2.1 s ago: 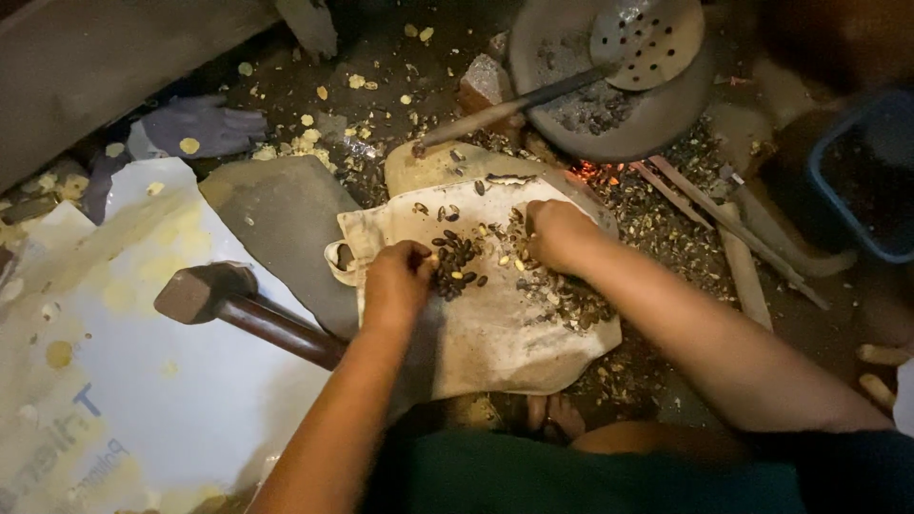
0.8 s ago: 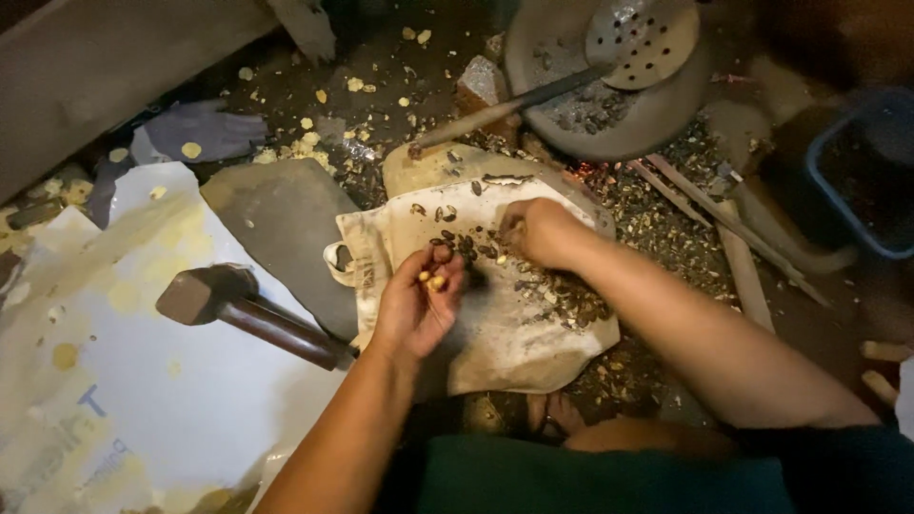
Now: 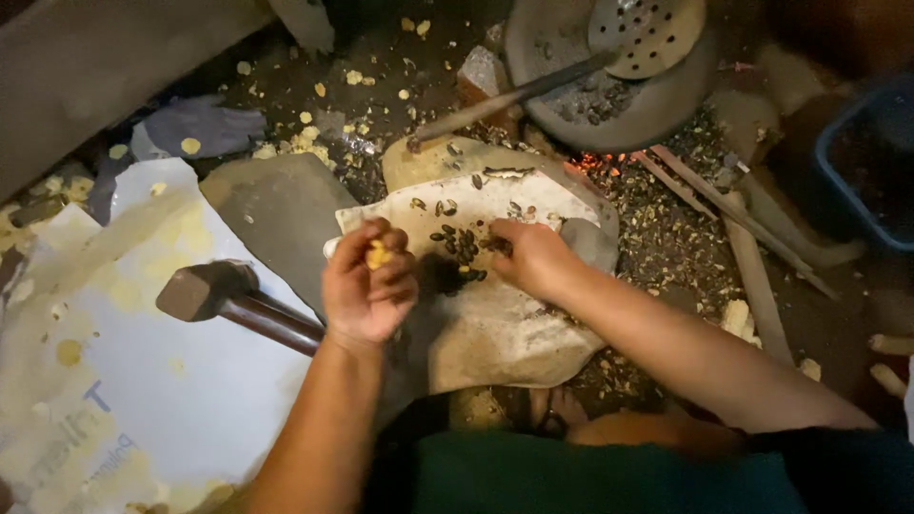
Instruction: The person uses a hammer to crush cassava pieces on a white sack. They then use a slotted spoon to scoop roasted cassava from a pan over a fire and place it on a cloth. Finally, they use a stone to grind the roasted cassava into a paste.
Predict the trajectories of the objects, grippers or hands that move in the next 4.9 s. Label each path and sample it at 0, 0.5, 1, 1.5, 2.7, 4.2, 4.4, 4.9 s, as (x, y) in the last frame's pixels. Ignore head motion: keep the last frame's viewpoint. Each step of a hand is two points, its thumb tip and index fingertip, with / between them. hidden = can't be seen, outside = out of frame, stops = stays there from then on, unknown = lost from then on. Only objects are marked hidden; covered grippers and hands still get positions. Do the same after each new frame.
square-headed hammer: (228, 298) (228, 298) (228, 298) (221, 297) (170, 241) (139, 271) (180, 317) (149, 319)
handful of yellow kernels: (378, 254) (404, 276) (260, 217) hidden hidden hidden hidden hidden
left hand: (368, 231)/(375, 234) (401, 241)/(410, 240) (244, 177)/(269, 201) (188, 320)/(186, 312) (144, 352)/(128, 345) (130, 349)/(130, 333) (128, 393)/(105, 378) (132, 375)/(126, 371)
right hand: (489, 262)/(490, 246) (494, 275)/(494, 273) (420, 283)/(425, 263) (225, 332)/(257, 293) (177, 298)/(217, 268) (145, 337)/(178, 329) (180, 347)/(208, 304) (152, 352)/(182, 320)

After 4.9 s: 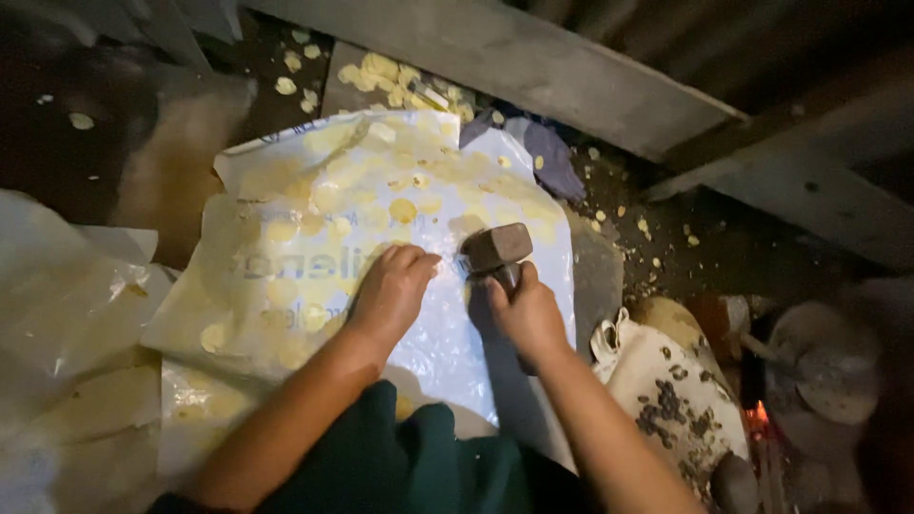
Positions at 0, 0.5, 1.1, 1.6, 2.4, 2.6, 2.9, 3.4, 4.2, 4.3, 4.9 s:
square-headed hammer: (500, 257) (478, 234) (482, 224) (454, 220) (518, 167) (451, 239) (442, 233) (469, 203) (487, 358) (496, 322) (465, 267)
left hand: (436, 271)/(436, 265) (434, 254)/(429, 245) (417, 243)/(426, 228) (398, 272)/(385, 228) (422, 258)/(413, 249) (397, 262)/(388, 259) (372, 279)/(374, 268) (396, 270)/(393, 244) (382, 299)/(386, 291) (416, 293)/(421, 285) (311, 299)/(321, 292)
right hand: (492, 282)/(515, 279) (489, 260)/(512, 261) (484, 251)/(505, 255) (451, 251)/(475, 247) (496, 217)/(504, 248) (453, 273)/(473, 265) (443, 262)/(471, 262) (465, 251)/(481, 262) (484, 380)/(502, 380) (488, 358)/(509, 358) (464, 309)/(488, 306)

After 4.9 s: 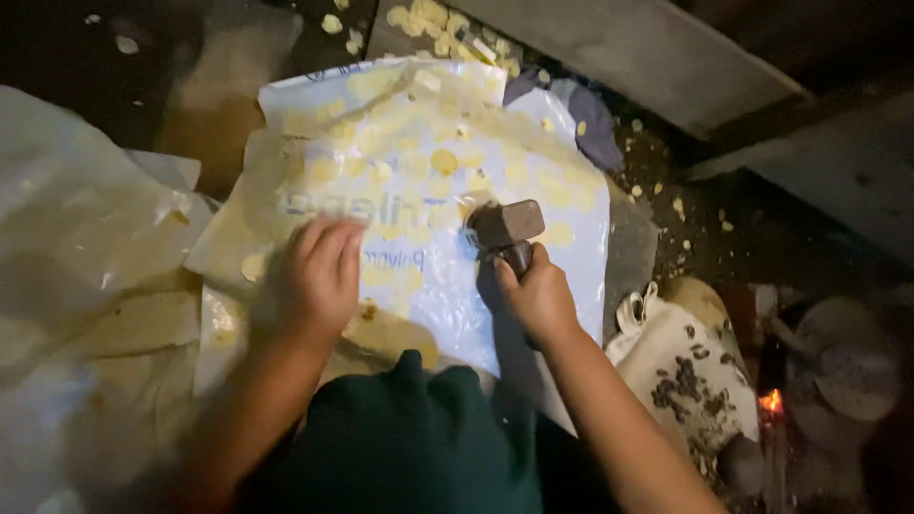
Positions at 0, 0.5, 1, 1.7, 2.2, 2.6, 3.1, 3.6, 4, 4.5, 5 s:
square-headed hammer: (507, 231) (510, 234) (543, 332) (540, 317) (653, 280) (502, 262) (512, 247) (475, 261) (498, 239) (477, 256) (561, 276)
left hand: (360, 245)/(369, 240) (404, 407)/(439, 398) (281, 418)/(273, 410) (368, 274)/(384, 257) (469, 274)/(479, 265) (388, 250)/(392, 232) (438, 254)/(445, 246) (403, 242)/(394, 209) (409, 238)/(389, 197) (415, 243)/(393, 197) (406, 187)/(393, 147)
right hand: (501, 274)/(523, 274) (505, 271)/(530, 273) (535, 361)/(558, 344) (529, 349)/(552, 339) (570, 310)/(576, 308) (498, 298)/(524, 289) (502, 281)/(523, 283) (470, 287)/(497, 277) (483, 276)/(509, 275) (475, 288)/(497, 283) (527, 302)/(549, 296)

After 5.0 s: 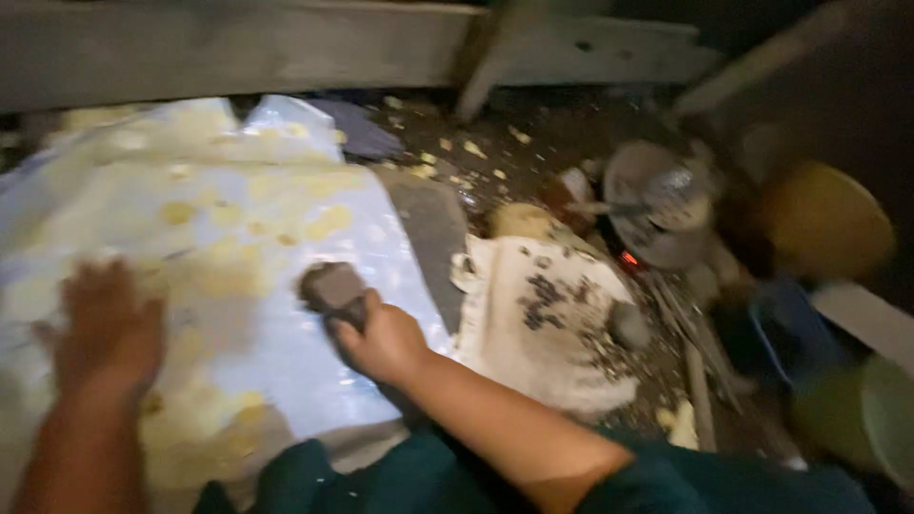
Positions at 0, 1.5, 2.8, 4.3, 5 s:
metal slotted spoon: (664, 201) (692, 195) (685, 223) (673, 201) (666, 198)
left hand: (153, 297)/(115, 266) (571, 345)/(569, 289) (587, 326)/(580, 286) (589, 326)/(575, 283) (559, 338)/(561, 283)
right hand: (336, 328)/(362, 305) (657, 273)/(656, 274) (752, 313)/(744, 319) (733, 320)/(732, 298) (828, 322)/(834, 331)

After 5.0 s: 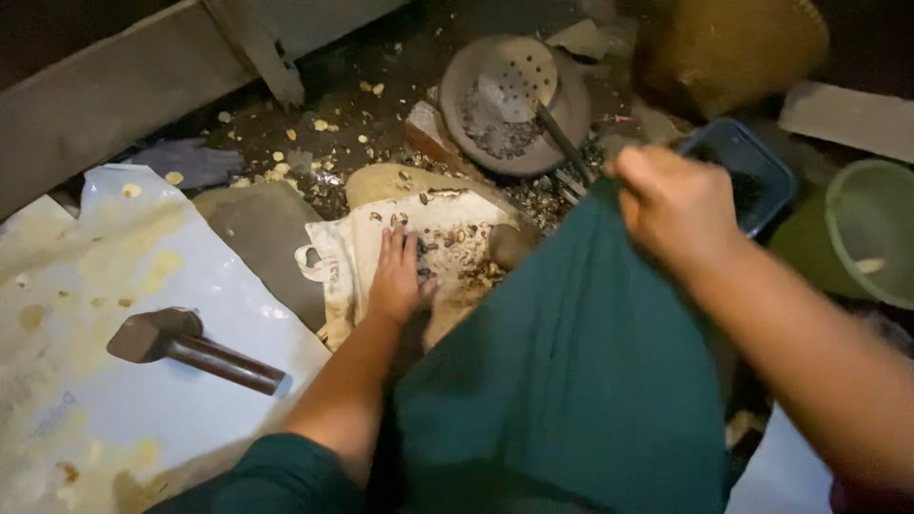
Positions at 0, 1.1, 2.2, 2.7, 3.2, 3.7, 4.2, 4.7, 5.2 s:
round grey pounding stone: (506, 246) (504, 229) (475, 238) (448, 215) (453, 227) (450, 225) (445, 224) (443, 216) (431, 224)
left hand: (437, 287)/(414, 234) (453, 253)/(447, 244) (436, 251)/(436, 236) (422, 246)/(419, 237) (435, 245)/(429, 237) (418, 250)/(421, 234) (426, 245)/(421, 234) (415, 244)/(411, 238) (416, 244)/(414, 232)
right hand: (626, 184)/(632, 191) (492, 238)/(493, 216) (468, 251)/(468, 224) (442, 226)/(442, 199) (453, 241)/(445, 214) (443, 235)/(445, 211) (444, 238)/(442, 209) (440, 232)/(444, 210) (433, 241)/(428, 214)

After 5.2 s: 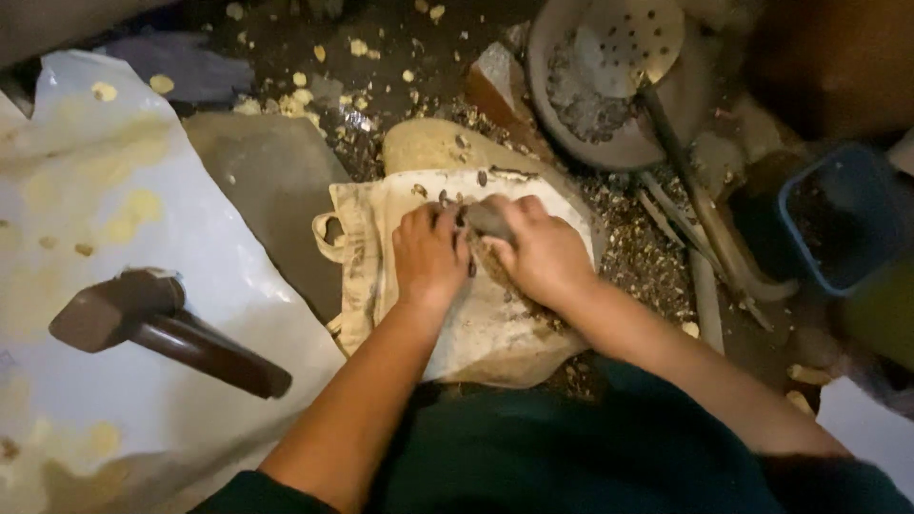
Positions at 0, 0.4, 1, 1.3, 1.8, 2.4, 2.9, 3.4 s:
round grey pounding stone: (487, 221) (495, 219) (476, 219) (486, 217) (467, 224) (478, 212) (468, 207) (452, 225)
left hand: (459, 238)/(460, 222) (456, 238)/(455, 229) (449, 241)/(448, 224) (445, 238)/(442, 228) (439, 243)/(433, 229) (451, 242)/(442, 225) (429, 238)/(426, 227) (435, 243)/(429, 227)
right hand: (492, 250)/(490, 212) (495, 243)/(499, 211) (481, 241)/(481, 201) (487, 243)/(487, 210) (472, 242)/(471, 204) (481, 237)/(480, 196) (471, 236)/(476, 206) (462, 243)/(455, 205)

